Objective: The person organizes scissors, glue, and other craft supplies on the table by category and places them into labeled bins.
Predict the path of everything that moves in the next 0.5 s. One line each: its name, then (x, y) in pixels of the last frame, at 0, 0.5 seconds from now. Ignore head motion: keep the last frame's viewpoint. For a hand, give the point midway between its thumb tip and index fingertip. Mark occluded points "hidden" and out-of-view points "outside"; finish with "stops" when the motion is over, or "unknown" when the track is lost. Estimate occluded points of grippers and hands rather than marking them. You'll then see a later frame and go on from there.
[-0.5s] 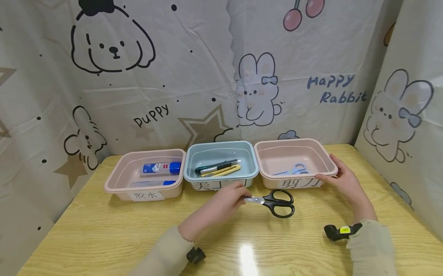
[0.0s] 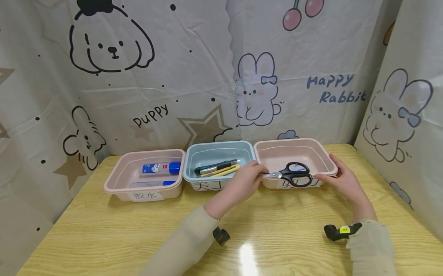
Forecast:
black-handled scissors: (288, 175) (294, 163)
left hand: (265, 174) (273, 164)

